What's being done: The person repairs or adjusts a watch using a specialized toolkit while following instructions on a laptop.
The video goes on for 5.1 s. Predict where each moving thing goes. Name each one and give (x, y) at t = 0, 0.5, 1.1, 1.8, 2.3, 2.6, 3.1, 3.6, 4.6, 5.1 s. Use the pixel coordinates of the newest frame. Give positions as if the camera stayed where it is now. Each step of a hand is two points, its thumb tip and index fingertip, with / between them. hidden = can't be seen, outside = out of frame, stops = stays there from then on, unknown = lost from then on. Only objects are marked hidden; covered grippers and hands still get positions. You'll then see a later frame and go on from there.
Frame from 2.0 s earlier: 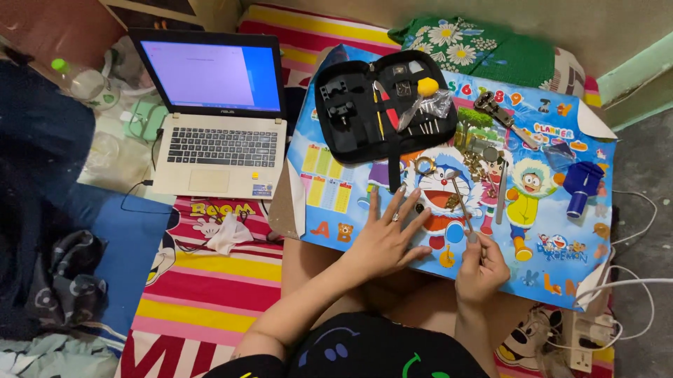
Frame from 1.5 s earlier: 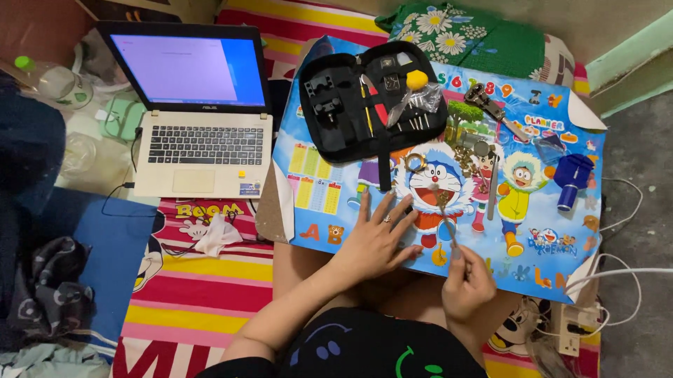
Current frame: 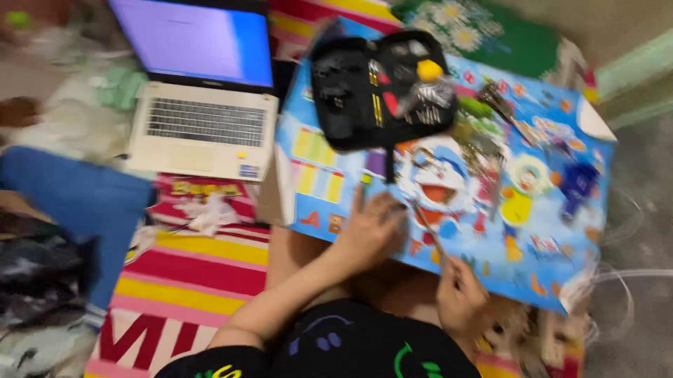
small metal watchmaker's hammer: (429, 231) (430, 235) (432, 240) (424, 236) (422, 235) (421, 237) (425, 234) (431, 240) (423, 236) (462, 228)

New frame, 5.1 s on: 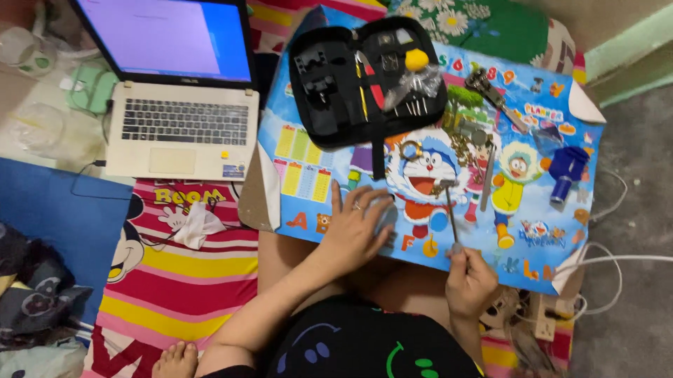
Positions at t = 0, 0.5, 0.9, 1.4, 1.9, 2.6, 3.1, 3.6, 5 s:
small metal watchmaker's hammer: (451, 215) (409, 224) (426, 222) (419, 222) (415, 218) (424, 222) (413, 220) stops
right hand: (459, 248)/(448, 252) (424, 249)/(420, 260) (435, 248)/(428, 258) (427, 248)/(425, 255) (425, 245)/(427, 257) (428, 248)/(429, 262) (430, 252)/(424, 253) (434, 251)/(423, 257) (426, 250)/(422, 250)

